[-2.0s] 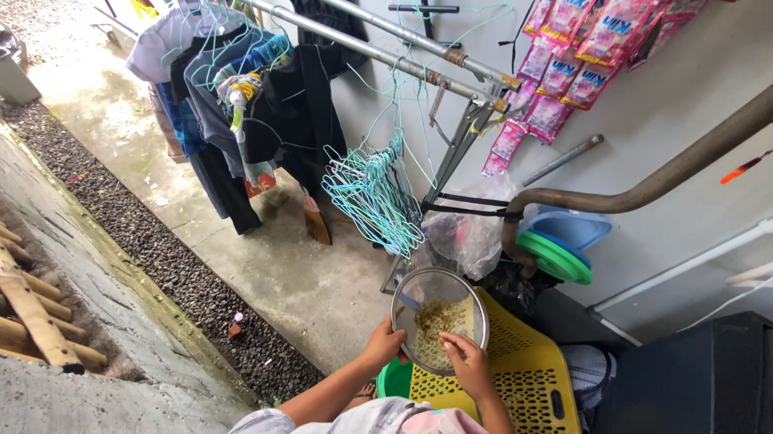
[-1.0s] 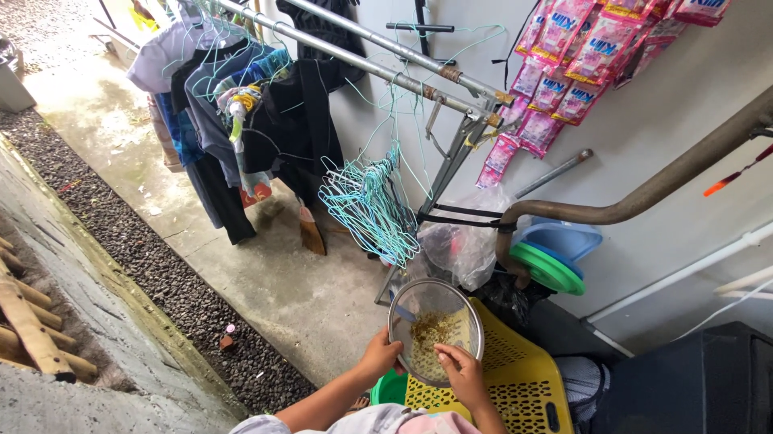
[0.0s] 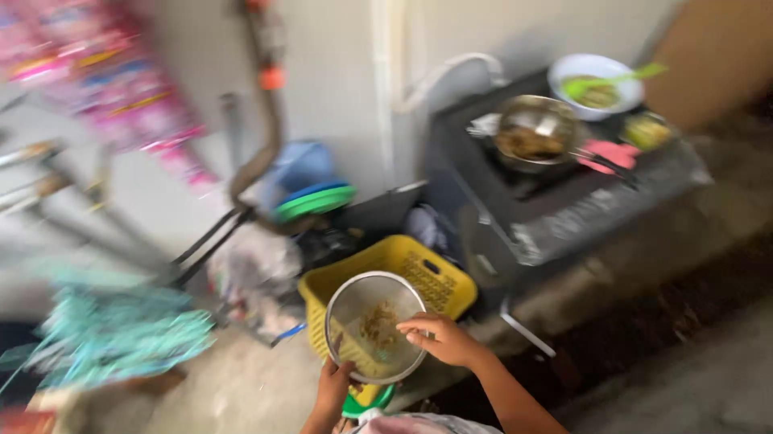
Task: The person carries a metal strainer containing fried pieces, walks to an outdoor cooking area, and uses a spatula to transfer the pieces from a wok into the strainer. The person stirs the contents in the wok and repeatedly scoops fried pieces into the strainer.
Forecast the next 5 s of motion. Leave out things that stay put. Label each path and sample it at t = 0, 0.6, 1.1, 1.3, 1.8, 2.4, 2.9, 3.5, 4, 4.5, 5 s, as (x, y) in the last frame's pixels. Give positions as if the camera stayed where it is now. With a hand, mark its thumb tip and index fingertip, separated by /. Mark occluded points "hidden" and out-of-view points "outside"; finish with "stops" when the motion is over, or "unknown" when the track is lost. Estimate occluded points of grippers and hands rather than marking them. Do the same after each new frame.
round metal mesh strainer: (377, 327) (562, 330) (626, 308) (689, 277) outside outside outside outside outside outside outside
left hand: (353, 363)/(351, 361) (508, 328)/(510, 322) (575, 298)/(577, 297) (627, 270)/(627, 269) (711, 240)/(711, 237) outside outside outside outside outside outside
right hand: (408, 336)/(396, 329) (599, 310)/(596, 295) (663, 302)/(664, 295) (711, 281)/(710, 263) outside outside outside outside outside outside outside

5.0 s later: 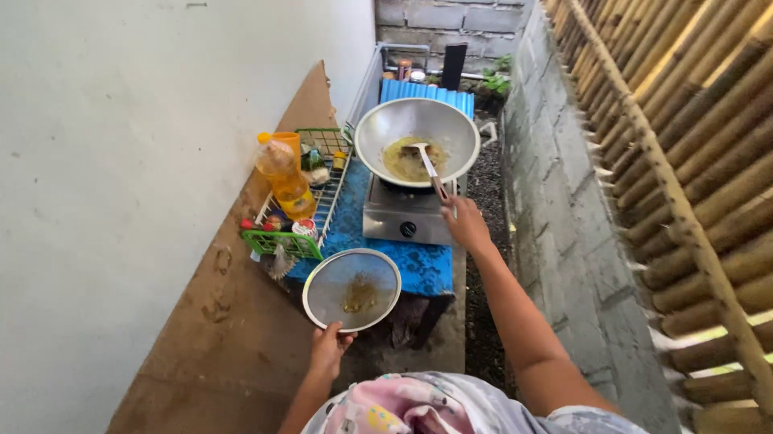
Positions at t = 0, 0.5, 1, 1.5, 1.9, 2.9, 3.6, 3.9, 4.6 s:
metal spatula with brown handle: (429, 166) (436, 153) (470, 154) (436, 178) (430, 174) (411, 160) (445, 151) (427, 156) (420, 173)
fried food pieces: (414, 156) (414, 156) (414, 156) (400, 163) (395, 157) (404, 156) (414, 147) stops
left hand: (341, 321)/(342, 320) (332, 315)/(333, 316) (333, 315)/(329, 310) (335, 314)/(333, 308) (332, 316)/(333, 311) (329, 319)/(329, 314) (330, 322)/(328, 316) (332, 318)/(332, 314) (334, 320)/(336, 318)
right hand: (442, 208)/(444, 202) (454, 179)/(455, 168) (492, 162)/(484, 166) (467, 178)/(456, 178) (454, 179)/(448, 180) (449, 200)/(439, 175) (463, 184)/(465, 170) (444, 186)/(443, 173) (450, 190)/(443, 184)

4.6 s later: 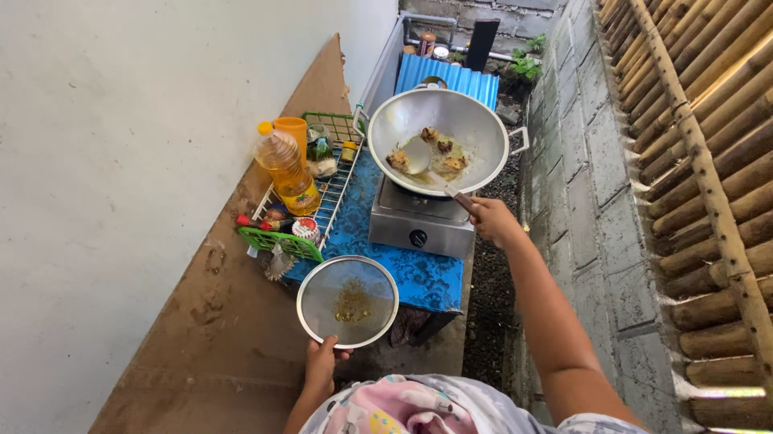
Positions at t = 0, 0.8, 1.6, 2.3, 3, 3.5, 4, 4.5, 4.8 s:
metal spatula with brown handle: (440, 180) (466, 147) (443, 152) (430, 165) (449, 152) (455, 168) (476, 144) (458, 168) (472, 146)
right hand: (473, 208)/(464, 198) (482, 186)/(482, 180) (467, 191)/(464, 183) (458, 211)/(451, 186) (475, 198)/(469, 177) (482, 206)/(474, 192) (503, 191)/(496, 172) (488, 201)/(480, 192) (498, 191)/(493, 174)

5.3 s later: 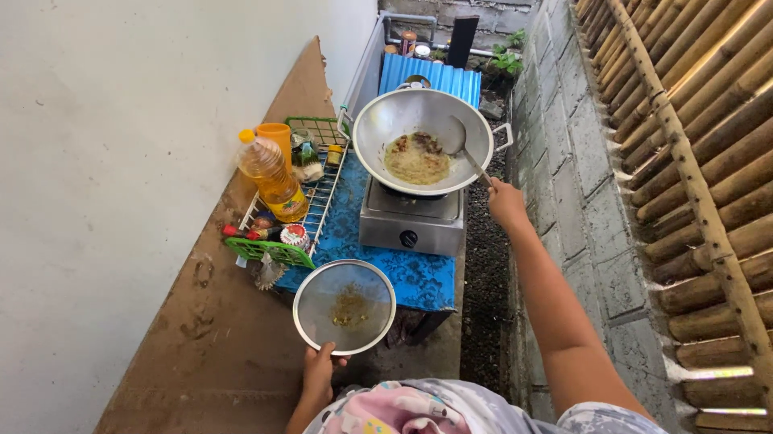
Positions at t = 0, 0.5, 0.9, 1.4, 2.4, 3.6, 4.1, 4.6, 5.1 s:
round metal mesh strainer: (344, 307) (334, 316) (337, 313) (337, 313) (338, 317) (334, 317) (335, 309) (321, 277) (321, 265)
metal spatula with brown handle: (470, 158) (465, 161) (444, 168) (462, 156) (463, 159) (459, 180) (451, 176) (431, 180) (420, 172)
fried food pieces: (418, 151) (414, 149) (398, 155) (402, 154) (417, 151) (413, 158) (411, 149) (402, 149) (398, 150)
left hand: (334, 343)/(332, 335) (324, 352)/(323, 346) (326, 349)/(326, 346) (328, 350)/(326, 343) (330, 355)/(328, 351) (327, 353)/(328, 349) (323, 346)/(324, 339) (305, 311)/(294, 294) (300, 297)/(294, 279)
right hand: (491, 188)/(488, 180) (489, 176)/(484, 175) (475, 180)/(468, 179) (486, 185)/(483, 167) (495, 203)/(494, 183) (484, 234)/(484, 212) (473, 220)/(474, 202) (456, 214)/(447, 203) (445, 219)/(443, 204)

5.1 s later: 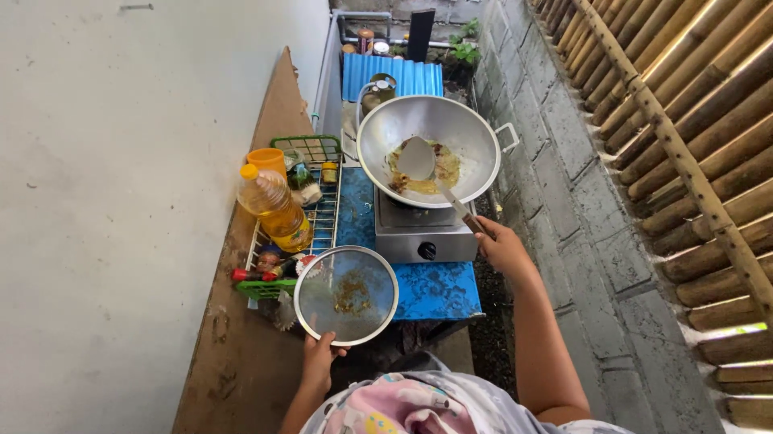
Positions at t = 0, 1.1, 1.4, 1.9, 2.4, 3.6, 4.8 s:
metal spatula with brown handle: (443, 188) (460, 189) (450, 184) (443, 195) (423, 195) (475, 174) (435, 182)
fried food pieces: (418, 169) (407, 155) (410, 156) (408, 162) (420, 157) (413, 157) (412, 170)
right hand: (479, 234)/(471, 217) (488, 239)/(489, 219) (470, 225)/(466, 215) (474, 228)/(462, 216) (461, 239)/(453, 222) (498, 220)/(499, 203) (468, 228)/(464, 208)

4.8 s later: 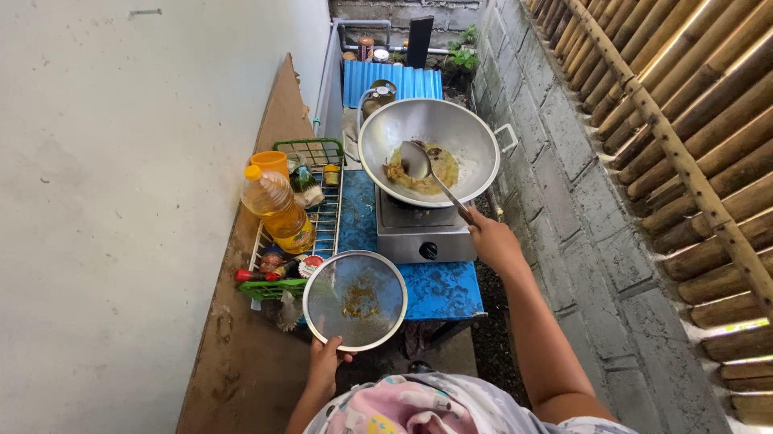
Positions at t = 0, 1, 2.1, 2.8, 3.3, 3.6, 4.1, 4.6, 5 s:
round metal mesh strainer: (355, 300) (355, 302) (357, 307) (354, 307) (353, 305) (356, 302) (363, 300) (366, 292) (363, 261)
metal spatula with brown handle: (438, 182) (441, 171) (450, 172) (445, 148) (447, 155) (439, 165) (419, 174) (442, 192) (433, 199)
fried food pieces: (415, 170) (416, 172) (421, 171) (416, 165) (412, 167) (408, 168) (404, 180) (415, 188) (406, 191)
left hand: (338, 338)/(322, 317) (340, 339)/(323, 319) (342, 344)/(325, 322) (339, 346)/(321, 325) (338, 343)/(321, 321) (340, 339)/(323, 318) (347, 336)/(332, 312) (349, 329)/(343, 311) (349, 295)/(343, 286)
right hand: (472, 227)/(468, 207) (474, 215)/(471, 200) (480, 207)/(470, 190) (466, 189)/(466, 170) (469, 191)/(468, 176) (462, 198)/(460, 184) (452, 203)/(447, 190) (483, 231)/(474, 212) (489, 242)/(476, 219)

